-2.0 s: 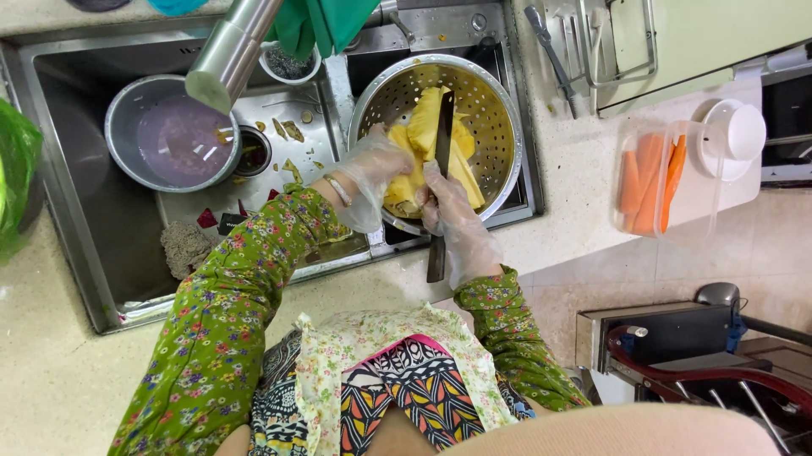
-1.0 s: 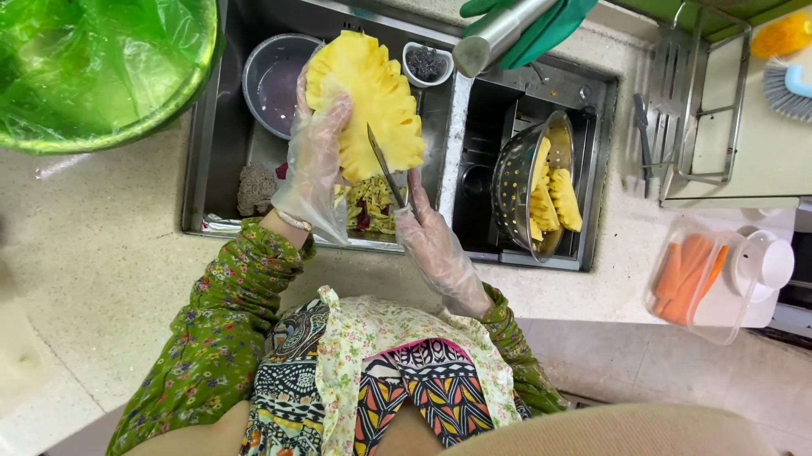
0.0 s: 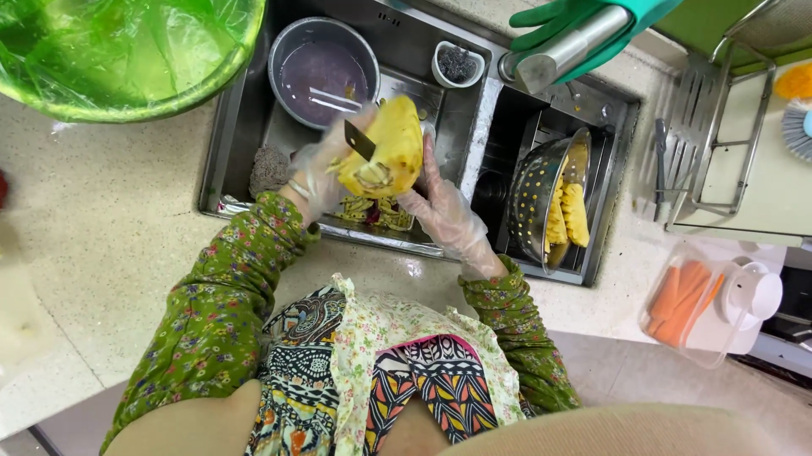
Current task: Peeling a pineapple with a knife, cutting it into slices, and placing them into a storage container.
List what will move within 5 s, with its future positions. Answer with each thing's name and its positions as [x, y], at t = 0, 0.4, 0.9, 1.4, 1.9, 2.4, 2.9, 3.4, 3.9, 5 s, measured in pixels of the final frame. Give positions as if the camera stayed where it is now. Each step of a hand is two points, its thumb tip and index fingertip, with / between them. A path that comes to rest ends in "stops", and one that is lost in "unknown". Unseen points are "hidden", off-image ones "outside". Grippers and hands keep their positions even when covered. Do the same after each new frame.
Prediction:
black-bladed knife: [362, 142] [370, 139] [402, 134] [423, 168] [565, 144] [479, 217] [447, 233] [475, 191] [413, 144] [407, 121]
large peeled pineapple piece: [386, 148] [380, 169] [420, 168] [392, 210] [377, 184] [431, 168] [551, 187] stops
peeled pineapple wedge: hidden hidden hidden hidden hidden hidden [524, 139] [403, 106] [379, 100] [360, 91]
left hand: [370, 105]/[396, 115] [386, 116]/[414, 120] [377, 170]/[410, 164] [362, 211]/[396, 214] [373, 183]/[416, 178] [445, 162]/[466, 145] [543, 146]/[547, 140] [397, 80]/[412, 87] [378, 87]/[402, 94] [376, 80]/[392, 82]
right hand: [401, 192]/[434, 133] [421, 199]/[442, 139] [421, 193]/[429, 141] [428, 196]/[421, 150] [543, 178]/[615, 151] [499, 228]/[496, 184] [474, 251]/[471, 196] [460, 224]/[504, 175] [416, 188]/[453, 139] [413, 161]/[428, 116]

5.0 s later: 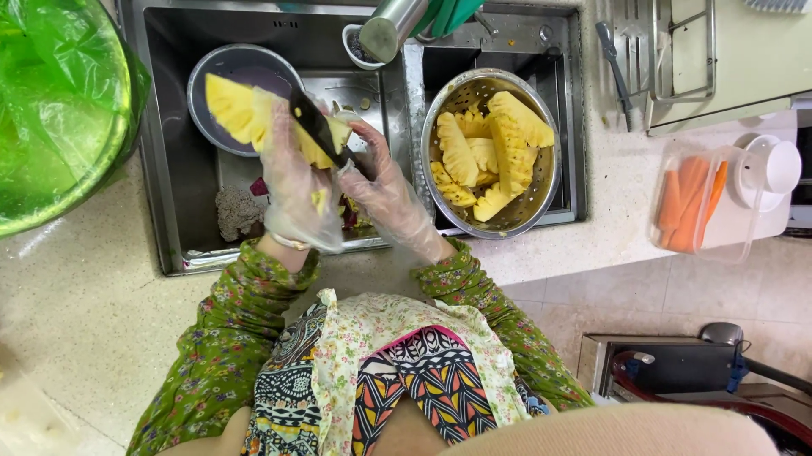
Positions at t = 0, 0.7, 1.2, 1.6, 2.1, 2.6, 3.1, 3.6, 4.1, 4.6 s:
black-bladed knife: [326, 136] [362, 176] [348, 194] [313, 191] [308, 155] [416, 128] [565, 148] [549, 252] [573, 207] [481, 187]
peeled pineapple wedge: [269, 120] [293, 112] [296, 122] [330, 151] [342, 173] [427, 165] [488, 170] [502, 206] [502, 206] hidden
peeled pineapple wedge: hidden hidden hidden hidden hidden hidden hidden hidden [530, 163] [465, 144]
left hand: [279, 105]/[299, 101] [253, 92]/[290, 72] [267, 116]/[290, 58] [291, 95]/[327, 95] [292, 104]/[329, 105] [395, 160]/[427, 152] [490, 164]/[497, 166] [511, 175]/[525, 171] [509, 160]/[522, 151] [458, 169]/[465, 98]
right hand: [343, 176]/[350, 123] [379, 202]/[373, 161] [373, 234]/[366, 175] [344, 219]/[374, 138] [360, 200]/[381, 128] [441, 187]/[471, 111] [556, 185]/[588, 147] [554, 206]/[570, 183] [582, 193]/[573, 175] [482, 221]/[521, 157]

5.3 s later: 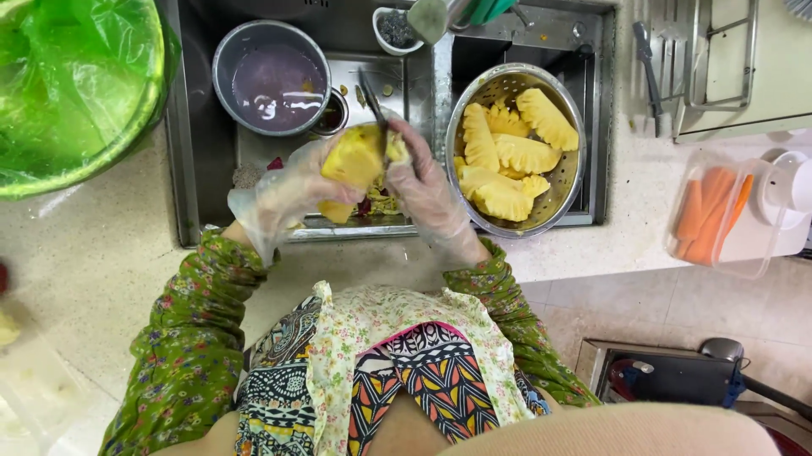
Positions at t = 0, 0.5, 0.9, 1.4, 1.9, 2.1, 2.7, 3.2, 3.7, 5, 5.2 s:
black-bladed knife: [374, 108] [382, 162] [372, 154] [383, 148] [341, 170] [333, 136] [321, 151] [459, 156] [512, 138] [418, 56] [402, 41]
peeled pineapple wedge: [351, 167] [323, 108] [313, 95] [302, 95] [324, 95] [348, 115] [363, 163] [441, 184] [489, 161] [487, 208] [487, 208]
chrome faucet lever: [520, 15] [520, 15] [520, 15] [520, 15] [520, 15] [520, 15] [520, 15] [520, 15] [520, 15] outside outside
left hand: [357, 200]/[370, 138] [281, 73]/[326, 67] [265, 63]/[314, 57] [256, 53]/[289, 47] [288, 61]/[312, 54] [311, 83]/[332, 73] [326, 93]/[360, 100] [470, 120]/[488, 139] [478, 152]/[496, 161] [387, 11]/[400, 22] [355, 20]/[373, 22]
right hand: [396, 171]/[388, 124] [391, 193]/[402, 146] [386, 203]/[401, 150] [383, 187]/[397, 145] [365, 211]/[374, 154] [360, 181]/[352, 148] [373, 195]/[409, 110] [484, 204]/[510, 125] [519, 185]/[553, 130] [468, 33]/[469, 6] [416, 45]/[419, 31]

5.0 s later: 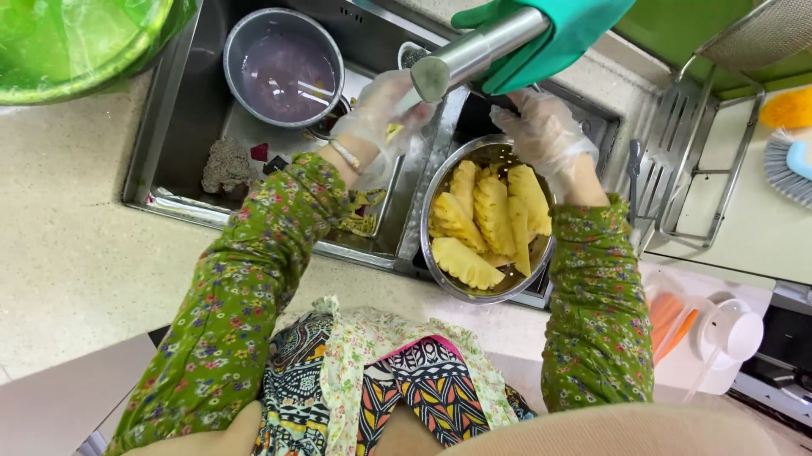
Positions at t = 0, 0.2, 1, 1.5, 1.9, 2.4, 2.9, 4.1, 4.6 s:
black-bladed knife: [452, 123] [442, 108] [599, 129] [523, 190] [532, 198] stops
steel colander: [488, 218] [488, 218] [496, 219] [384, 120] [381, 135] [390, 148] [411, 147] [407, 147] [402, 147]
chrome faucet lever: [523, 94] [568, 104] stops
left hand: [428, 72]/[435, 83] [399, 72]/[414, 78] [440, 234]/[443, 240] [333, 187]/[336, 195] [315, 209]/[309, 222] [326, 198]/[334, 200] [352, 210]/[351, 210] stops
right hand: [495, 113]/[499, 91] [448, 111]/[453, 98] [595, 187]/[595, 156] [523, 220]/[525, 193] [456, 169]/[449, 149] [441, 185]/[445, 151] [463, 161]/[478, 126] [386, 223]/[386, 149] [413, 157]/[423, 92]

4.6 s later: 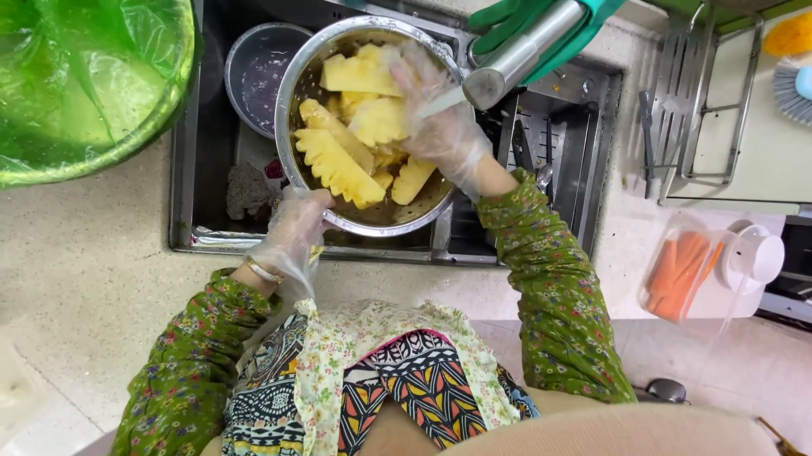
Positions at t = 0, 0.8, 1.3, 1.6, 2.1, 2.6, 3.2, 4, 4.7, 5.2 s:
black-bladed knife: [521, 149] [521, 149] hidden hidden hidden hidden hidden [540, 54] [400, 197] [406, 179]
steel colander: [377, 125] [363, 137] [413, 92] [425, 119] [416, 81] [462, 154] [453, 170] stops
grooved pineapple chunk: outside outside outside outside outside [362, 96] [334, 113] [312, 120] [401, 124] [428, 165]
left hand: [333, 196]/[338, 194] [314, 201]/[325, 194] outside outside outside [373, 60]/[380, 61] [312, 66]/[333, 71] [282, 79]/[301, 69] [398, 101]/[396, 76] [416, 122]/[432, 121]
right hand: [387, 135]/[381, 63] [432, 178]/[422, 178] [451, 153]/[453, 153] [465, 180]/[463, 178] [454, 158]/[457, 155] [486, 224]/[488, 223] [505, 188]/[505, 189] [541, 100]/[534, 88] [425, 244]/[431, 194] [426, 232]/[424, 212]

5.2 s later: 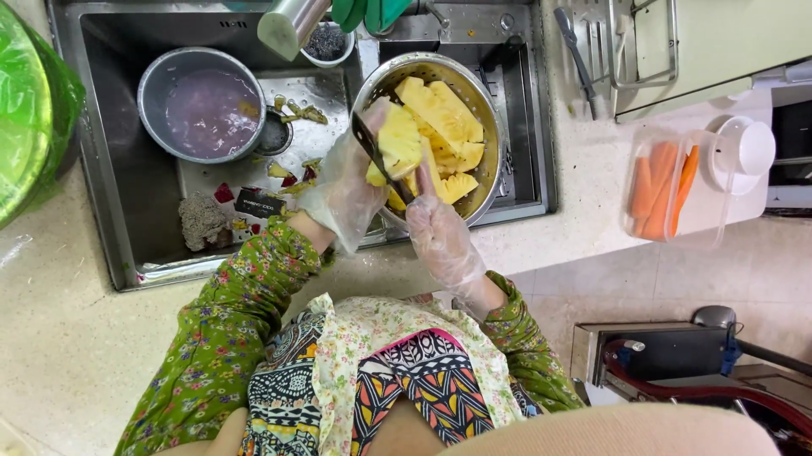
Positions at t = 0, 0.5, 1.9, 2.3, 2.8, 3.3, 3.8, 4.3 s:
black-bladed knife: [382, 162] [373, 126] hidden hidden hidden hidden hidden hidden
clear plastic container: outside outside outside outside outside [199, 134] [197, 103] [211, 92]
left hand: [373, 102]/[394, 97] [354, 91]/[393, 99] [60, 261]/[75, 236] outside [92, 220]/[108, 205] [265, 80]/[262, 81] [235, 106]/[276, 98] [232, 108]/[223, 74]
right hand: [410, 211]/[407, 192] [420, 193]/[418, 193] [506, 94]/[508, 91] [415, 37]/[419, 35] [481, 5]/[487, 10] [336, 106]/[350, 64] [331, 60]/[332, 45] [277, 161]/[264, 153]

